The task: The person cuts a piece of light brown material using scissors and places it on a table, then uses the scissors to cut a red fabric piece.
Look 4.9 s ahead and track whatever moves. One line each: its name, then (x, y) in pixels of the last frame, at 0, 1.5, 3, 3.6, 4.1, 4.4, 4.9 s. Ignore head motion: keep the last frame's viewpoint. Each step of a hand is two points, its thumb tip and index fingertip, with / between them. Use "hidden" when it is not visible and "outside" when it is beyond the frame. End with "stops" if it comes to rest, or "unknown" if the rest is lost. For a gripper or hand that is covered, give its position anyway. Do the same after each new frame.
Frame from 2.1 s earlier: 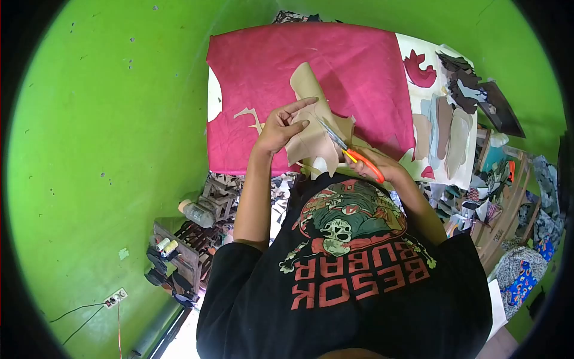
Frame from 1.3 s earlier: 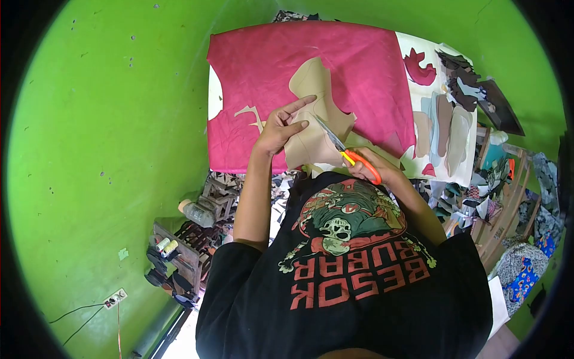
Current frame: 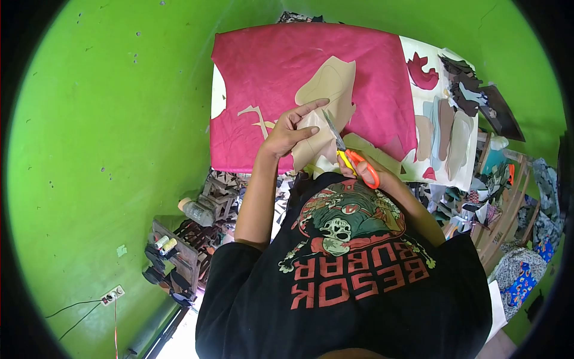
orange and yellow scissors: (343, 149) (347, 143) (347, 144) (349, 146) (351, 147) (351, 144) (351, 139)
smaller light brown leather piece: (314, 139) (322, 137) (323, 148) (329, 155) stops
larger light brown leather sheet: (331, 87) (348, 93) (356, 101) (370, 116) (375, 127) (377, 130) (379, 135)
left hand: (320, 132)/(325, 102) (328, 135)/(331, 97) (330, 145)/(336, 105) (333, 153)/(343, 120) (334, 160)/(348, 129) (334, 157)/(346, 133) (333, 156)/(347, 138)
right hand: (352, 173)/(343, 166) (346, 162)/(350, 152) (361, 158)/(347, 162) (365, 155)/(347, 165) (367, 154)/(349, 166) (364, 148)/(347, 164) (374, 135)/(353, 160)

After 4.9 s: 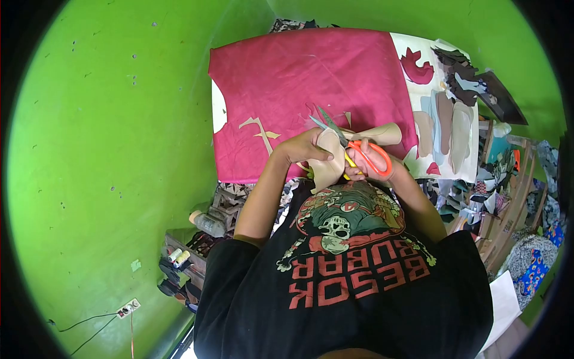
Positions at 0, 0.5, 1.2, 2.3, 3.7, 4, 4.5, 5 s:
orange and yellow scissors: (347, 144) (369, 119) (376, 127) (372, 141) (354, 183) (350, 184) (362, 161) (380, 157)
smaller light brown leather piece: (328, 160) (329, 143) (293, 94) (336, 132) (340, 137) (339, 136) (334, 104) (342, 73)
larger light brown leather sheet: (377, 136) (346, 122) (330, 86) (301, 92) stops
left hand: (331, 161)/(344, 141) (330, 139)/(336, 115) (295, 112)/(283, 96) (326, 150)/(329, 146) (330, 149)/(334, 138) (328, 152)/(334, 135) (332, 129)/(323, 103) (362, 112)/(332, 72)
right hand: (368, 137)/(351, 164) (387, 114)/(361, 142) (385, 120)/(371, 144) (366, 156)/(373, 152) (352, 196)/(350, 194) (351, 194)/(357, 184) (355, 175)/(361, 162) (370, 173)/(381, 154)

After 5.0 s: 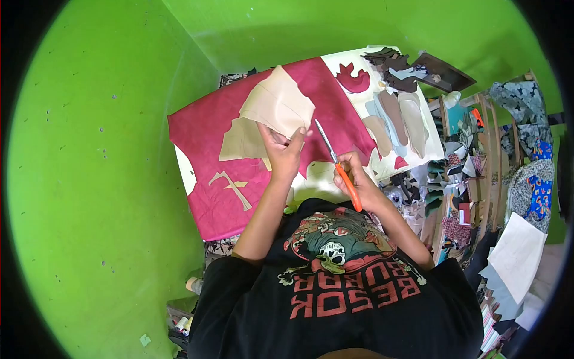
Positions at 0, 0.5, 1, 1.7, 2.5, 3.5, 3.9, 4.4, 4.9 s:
orange and yellow scissors: (337, 164) (331, 166) (328, 161) (324, 162) (326, 163) (324, 159) stops
smaller light brown leather piece: (279, 102) (290, 110) (292, 106) (287, 105) (295, 110) stops
left hand: (306, 129)/(271, 105) (311, 140)/(273, 111) (313, 136)/(278, 102) (305, 134)/(260, 102) (312, 139)/(267, 106) (308, 134)/(293, 107) (312, 135)/(297, 108) (311, 135)/(295, 108) (306, 130)/(289, 108)
right hand: (332, 181)/(337, 162) (328, 183)/(332, 164) (323, 179)/(328, 161) (316, 179)/(326, 159) (323, 180)/(326, 163) (318, 177)/(324, 160) stops

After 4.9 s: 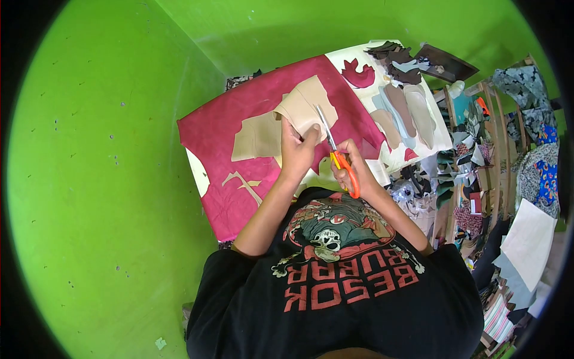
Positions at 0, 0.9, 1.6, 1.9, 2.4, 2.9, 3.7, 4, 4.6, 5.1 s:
orange and yellow scissors: (335, 152) (334, 150) (335, 153) (337, 158) (351, 148) (361, 136) (360, 130) (349, 128) (330, 133) (333, 131)
smaller light brown leather piece: (308, 106) (313, 113) (313, 112) (318, 120) (330, 116) (341, 104) (338, 100) (324, 105) (298, 106) (307, 107)
left hand: (317, 125)/(299, 104) (321, 126)/(307, 105) (321, 127)/(307, 107) (326, 137)/(311, 114) (340, 133)/(324, 110) (348, 117)/(330, 99) (348, 110)/(329, 97) (336, 118)/(320, 102) (314, 121)/(294, 98) (314, 114)/(300, 99)
right hand: (331, 169)/(336, 154) (328, 169)/(336, 151) (332, 172)/(335, 156) (331, 175)/(337, 158) (358, 163)/(349, 148) (359, 151)/(357, 138) (358, 150)/(359, 130) (349, 140)/(346, 129) (328, 150)/(331, 136) (330, 150)/(334, 132)

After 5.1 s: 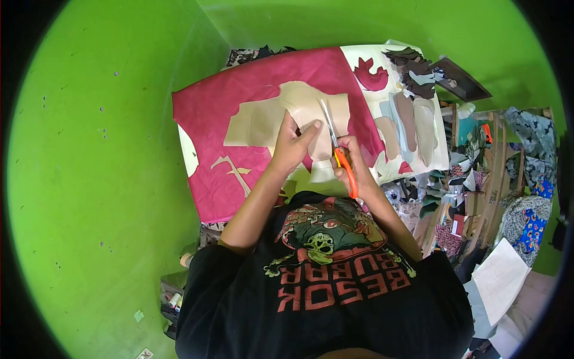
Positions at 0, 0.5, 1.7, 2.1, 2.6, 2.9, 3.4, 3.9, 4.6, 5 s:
right hand: (330, 171)/(337, 147) (343, 167)/(340, 150) (331, 175)/(331, 154) (343, 176)/(329, 152) (360, 183)/(330, 147) (352, 183)/(331, 149) (345, 181)/(337, 140) (348, 171)/(334, 144) (342, 173)/(330, 145) (328, 168)/(334, 143)

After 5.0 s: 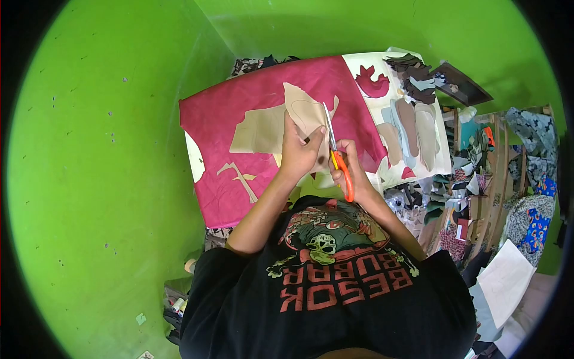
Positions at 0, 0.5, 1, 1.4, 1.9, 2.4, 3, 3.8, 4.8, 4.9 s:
left hand: (323, 129)/(306, 107) (326, 126)/(307, 103) (331, 127)/(315, 108) (331, 130)/(314, 109) (331, 132)/(313, 106) (324, 127)/(307, 104) (329, 126)/(313, 103) (327, 125)/(314, 107) (317, 126)/(314, 122) (317, 126)/(312, 120)
right hand: (329, 171)/(336, 148) (333, 169)/(334, 151) (348, 177)/(336, 150) (352, 180)/(334, 154) (344, 176)/(338, 149) (333, 164)/(332, 149) (346, 174)/(334, 149) (343, 174)/(334, 142) (342, 171)/(326, 147) (340, 169)/(327, 147)

